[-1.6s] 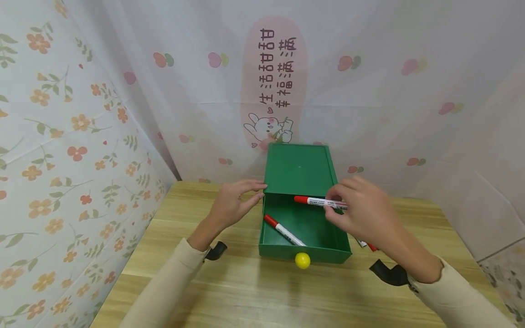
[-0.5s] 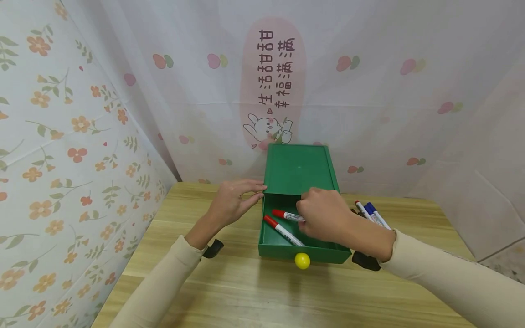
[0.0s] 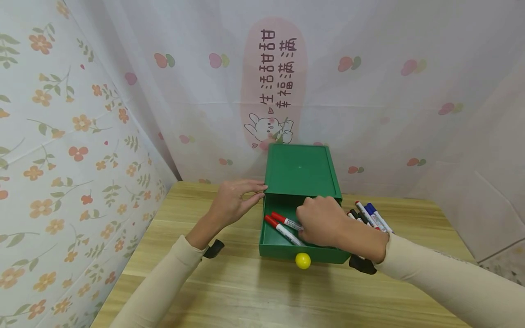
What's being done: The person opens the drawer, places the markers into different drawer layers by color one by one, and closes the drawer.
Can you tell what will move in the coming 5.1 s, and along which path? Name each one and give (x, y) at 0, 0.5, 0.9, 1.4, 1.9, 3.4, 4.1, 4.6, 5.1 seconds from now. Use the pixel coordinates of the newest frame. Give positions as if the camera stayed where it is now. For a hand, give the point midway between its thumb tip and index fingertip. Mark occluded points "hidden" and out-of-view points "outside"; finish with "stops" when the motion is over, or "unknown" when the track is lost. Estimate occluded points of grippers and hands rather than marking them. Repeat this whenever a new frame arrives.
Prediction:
white marker with red cap: (366, 237) (366, 237) (366, 237) (366, 237) (366, 237) (359, 227) stops
right hand: (308, 229) (309, 226) (323, 212) (346, 205) (362, 216) (368, 239) (367, 239) (369, 236) (366, 234)

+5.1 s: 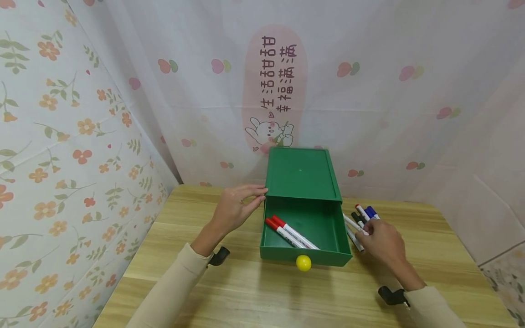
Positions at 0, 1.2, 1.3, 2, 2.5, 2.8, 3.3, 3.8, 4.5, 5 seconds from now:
white marker with red cap: (359, 229) (362, 220) (363, 218) (365, 213) (367, 212) (364, 213) (347, 215) (330, 215) (316, 212) (308, 213)
right hand: (366, 236) (373, 230) (374, 228) (377, 223) (380, 222) (378, 222) (363, 224) (344, 222) (332, 217) (321, 215)

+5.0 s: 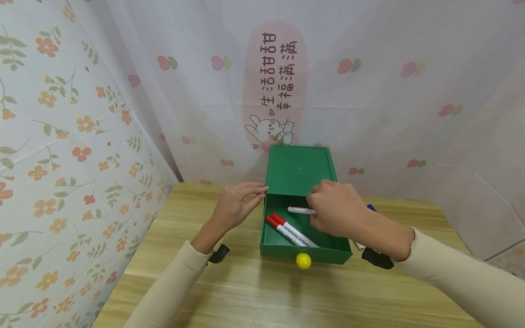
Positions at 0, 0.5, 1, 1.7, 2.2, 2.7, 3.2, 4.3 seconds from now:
white marker with red cap: (308, 211) (300, 216) (296, 221) (297, 224) (301, 230) stops
right hand: (321, 213) (317, 219) (312, 227) (311, 230) (316, 222) (339, 201) (367, 201) (382, 227)

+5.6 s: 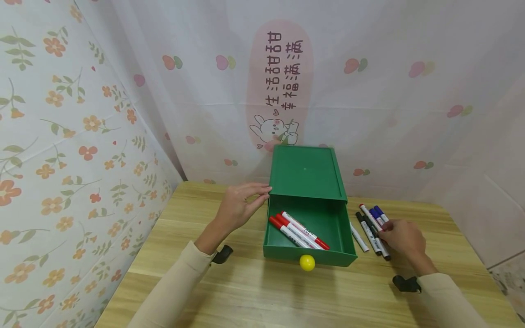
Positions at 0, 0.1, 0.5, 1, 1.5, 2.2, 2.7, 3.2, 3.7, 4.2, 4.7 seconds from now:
white marker with red cap: (374, 221) (374, 221) (374, 221) (374, 220) (375, 219) (376, 217) (375, 218) (372, 218) (376, 211) (382, 209) (379, 206)
right hand: (386, 234) (386, 234) (385, 234) (387, 233) (386, 232) (387, 229) (386, 230) (387, 230) (392, 228) (400, 225) (399, 222)

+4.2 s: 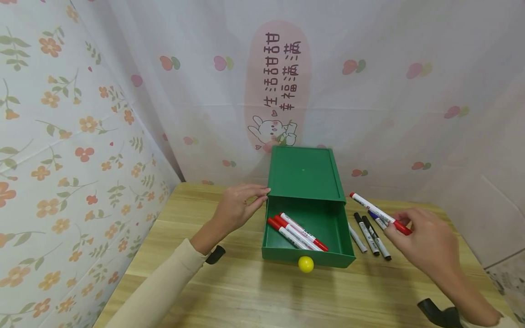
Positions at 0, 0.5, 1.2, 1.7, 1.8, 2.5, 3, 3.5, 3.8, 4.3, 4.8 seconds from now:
white marker with red cap: (381, 214) (379, 211) (345, 214) (325, 210) (323, 210) (312, 212) (305, 213) (301, 219) stops
right hand: (398, 226) (397, 223) (364, 223) (346, 215) (344, 215) (331, 215) (324, 216) (324, 226) (322, 231) (322, 234) (321, 226)

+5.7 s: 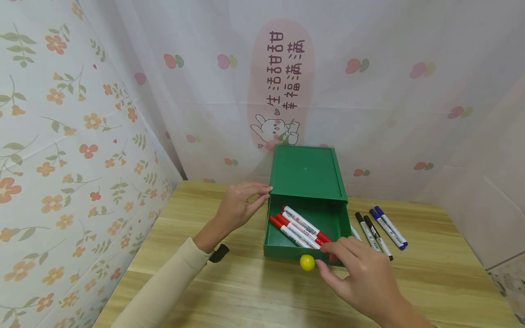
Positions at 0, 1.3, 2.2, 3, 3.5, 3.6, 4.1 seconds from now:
green drawer with yellow knob: (309, 236) (308, 219) (307, 206) stops
right hand: (324, 260) (315, 244) (313, 216) (315, 226) (309, 230) stops

